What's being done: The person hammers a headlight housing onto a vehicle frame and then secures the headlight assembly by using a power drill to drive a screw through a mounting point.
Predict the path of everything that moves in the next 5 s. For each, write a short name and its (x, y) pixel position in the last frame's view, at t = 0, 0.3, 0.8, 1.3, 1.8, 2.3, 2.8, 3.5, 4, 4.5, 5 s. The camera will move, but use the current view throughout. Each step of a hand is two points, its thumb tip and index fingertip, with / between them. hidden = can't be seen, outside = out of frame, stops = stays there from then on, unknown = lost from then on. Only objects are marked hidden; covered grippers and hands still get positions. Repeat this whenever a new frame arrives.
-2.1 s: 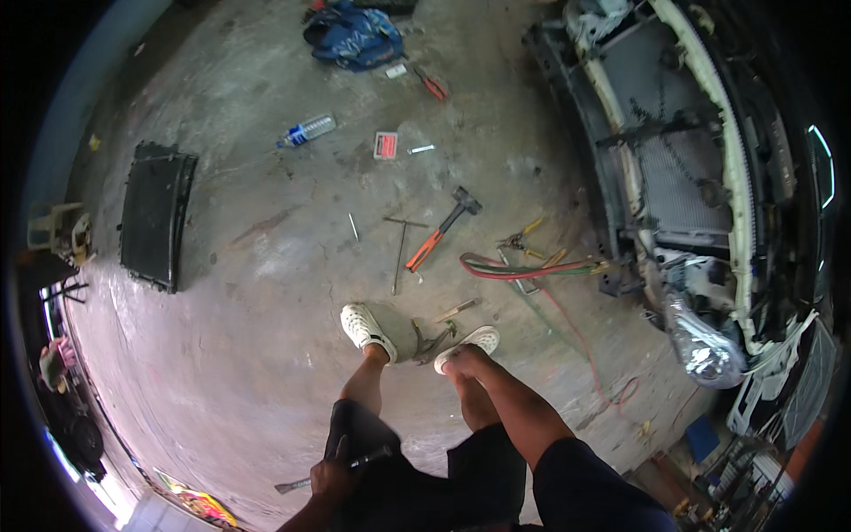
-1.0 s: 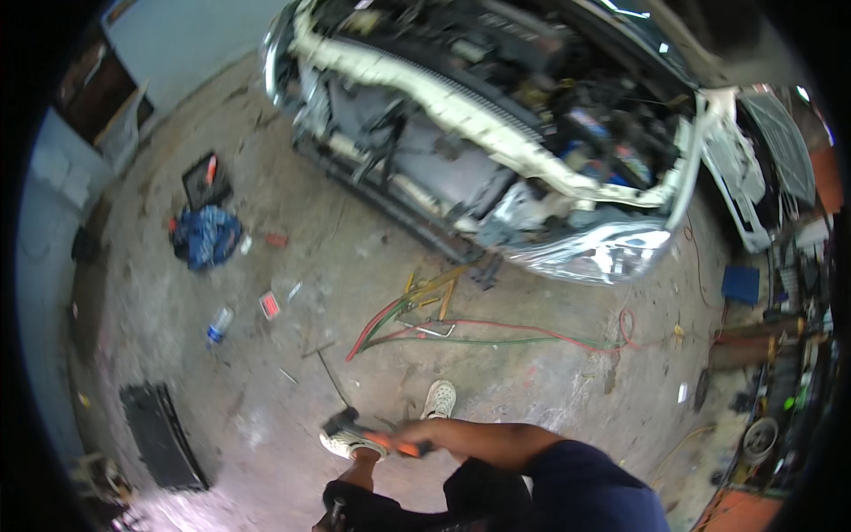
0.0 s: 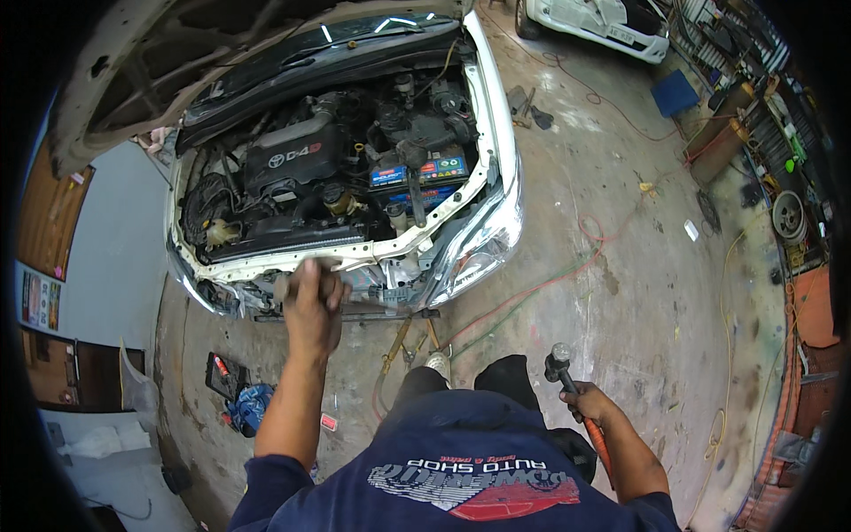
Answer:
sledge hammer with orange and black handle: (580, 406) (578, 381) (606, 341) (588, 303) (571, 274) (504, 208) (580, 176) (525, 190) (525, 209) (499, 218) (544, 201)
long steel chisel: (332, 301) (410, 199) (415, 200) (419, 209) (434, 214) (418, 220) (417, 223) (408, 216) (386, 214) (439, 215) (411, 211)
left hand: (308, 260)/(333, 266) (409, 163)/(421, 174) (403, 167)/(413, 182) (421, 189)/(421, 211) (453, 207)/(455, 216) (437, 215)/(431, 229) (439, 221)/(433, 229) (422, 212)/(418, 227) (388, 202)/(397, 219) (456, 212)/(453, 214) (430, 205)/(424, 220)
right hand: (560, 398)/(563, 401) (555, 389)/(556, 392) (586, 361)/(586, 364) (571, 334)/(569, 337) (563, 297)/(562, 305) (488, 226)/(493, 229) (581, 160)/(582, 170) (514, 202)/(514, 204) (525, 221)/(525, 224) (496, 227)/(496, 226) (538, 194)/(541, 198)

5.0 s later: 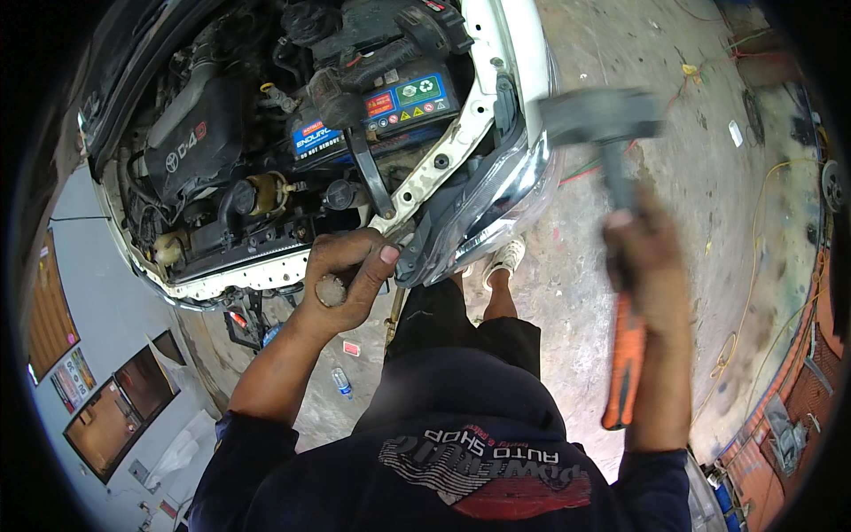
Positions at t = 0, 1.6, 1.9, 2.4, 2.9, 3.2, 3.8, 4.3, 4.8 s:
sledge hammer with orange and black handle: (622, 233) (577, 380) (552, 409) (533, 359) (570, 330) (589, 268) (589, 268) (589, 268) hidden
long steel chisel: (356, 270) (332, 335) (401, 350) (463, 329) (562, 370) (606, 379) (608, 380) hidden hidden
left hand: (389, 249)/(386, 270) (362, 329)/(350, 342) (426, 358)/(407, 360) (481, 350)/(456, 340) (576, 379)/(558, 373) (648, 402)/(639, 394) (479, 352)/(460, 327) (436, 304)/(431, 299) (419, 279)/(449, 257)
right hand: (613, 211)/(611, 195) (572, 396)/(574, 394) (554, 426)/(557, 430) (556, 397)/(554, 398) (564, 408)/(580, 397) (590, 394)/(606, 363) (593, 398)/(592, 405) (639, 335)/(643, 325) (691, 271)/(691, 252)

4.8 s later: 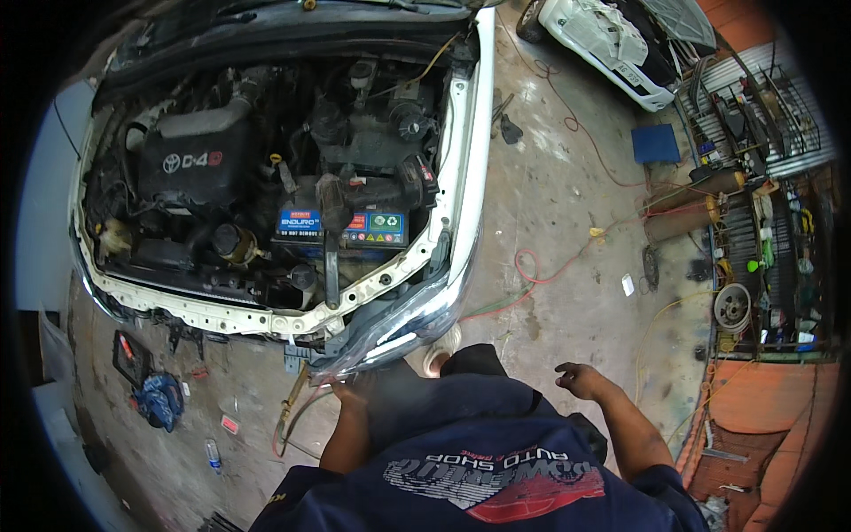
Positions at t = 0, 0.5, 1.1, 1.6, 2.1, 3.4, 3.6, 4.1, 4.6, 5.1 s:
left hand: (321, 372)/(349, 360) (315, 363)/(325, 342) (315, 364)/(328, 359) (320, 375)/(304, 371) (342, 355)/(316, 336) (322, 350)/(299, 306) (324, 353)/(300, 308) (324, 353)/(299, 312) (336, 340)/(314, 310) (384, 292)/(373, 266)
right hand: (557, 382)/(558, 369) (561, 346)/(561, 335) (549, 346)/(549, 336) (555, 344)/(553, 337) (551, 304)/(547, 299) (548, 325)/(544, 322) (547, 322)/(544, 319) (540, 322)/(536, 318) (538, 334)/(535, 331) (538, 336)/(536, 334)

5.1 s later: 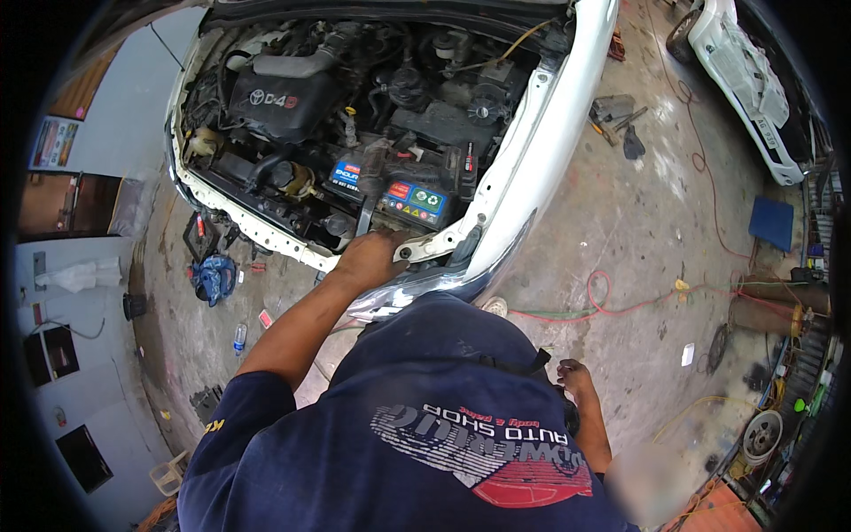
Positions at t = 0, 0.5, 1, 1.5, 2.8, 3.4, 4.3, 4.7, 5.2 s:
cordless power drill: (402, 165) (402, 165) (402, 165) (402, 165) (402, 165) (402, 165) (411, 160) (457, 156) (503, 194)
curved flat metal pry bar: (367, 213) (367, 213) (367, 213) (367, 213) (367, 213) (367, 213) (374, 196) (392, 175) (381, 194)
left hand: (402, 266)/(404, 238) (385, 295)/(380, 277) (379, 313)/(375, 299) (500, 329)/(508, 318) (359, 340)/(354, 334) (377, 321)/(380, 326) (367, 219)/(361, 199) (382, 197)/(386, 184) (359, 241)/(357, 231)
right hand: (558, 368)/(558, 364) (552, 356)/(554, 352) (538, 366)/(541, 362) (562, 390)/(565, 386) (569, 315)/(571, 306) (525, 239)/(515, 218) (429, 178)/(426, 132) (457, 189)/(454, 155) (504, 224)/(497, 191)

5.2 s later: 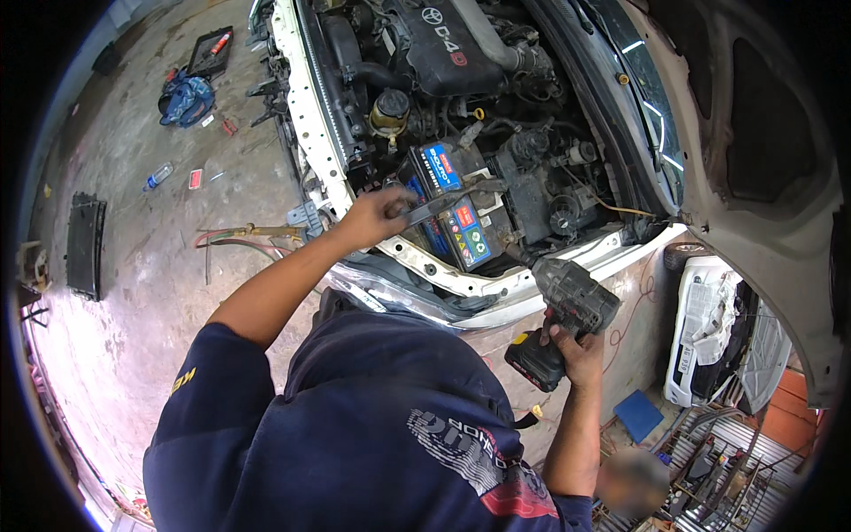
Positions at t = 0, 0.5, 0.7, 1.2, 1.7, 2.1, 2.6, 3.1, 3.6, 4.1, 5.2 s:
cordless power drill: (568, 313) (533, 352) (523, 349) (518, 351) (506, 351) (511, 347) (507, 347) (510, 348) (508, 350) (524, 360) (536, 378)
left hand: (402, 225)/(405, 214) (434, 296)/(441, 278) (465, 308)/(486, 287) (473, 304)/(499, 294) (477, 300)/(498, 296) (480, 303)/(498, 298) (481, 304)/(495, 301) (481, 306)/(493, 302) (482, 304)/(494, 302) (488, 293)/(493, 288) (492, 297)/(489, 293)
right hand: (551, 329)/(560, 304) (520, 364)/(529, 354) (515, 364)/(526, 356) (514, 373)/(526, 356) (509, 374)/(520, 350) (504, 367)/(517, 353) (505, 368)/(516, 352) (506, 369)/(516, 353) (503, 367)/(516, 353) (512, 377)/(518, 359) (515, 392)/(526, 370)

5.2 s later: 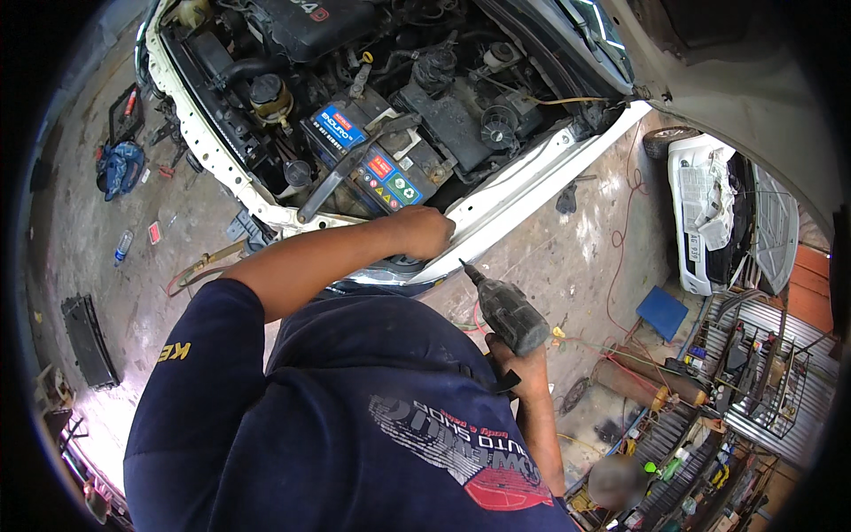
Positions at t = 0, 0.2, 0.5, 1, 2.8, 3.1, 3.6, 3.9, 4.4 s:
cordless power drill: (511, 319) (509, 318) (510, 320) (513, 329) (547, 352) (547, 350) (538, 346) (531, 324) (505, 302)
left hand: (440, 241)/(439, 236) (434, 260)/(425, 259) (429, 232)/(442, 222) (447, 234)/(437, 235) (453, 320)/(451, 316) (458, 298)/(454, 294) (442, 319)/(430, 308) (409, 269)/(390, 261) (411, 267)/(406, 222)
right hand: (491, 340)/(499, 312) (490, 342)/(496, 312) (490, 341)/(498, 307) (492, 349)/(503, 317) (528, 363)/(537, 348) (523, 368)/(532, 349) (518, 360)/(526, 343) (513, 343)/(518, 324) (492, 321)/(497, 306)

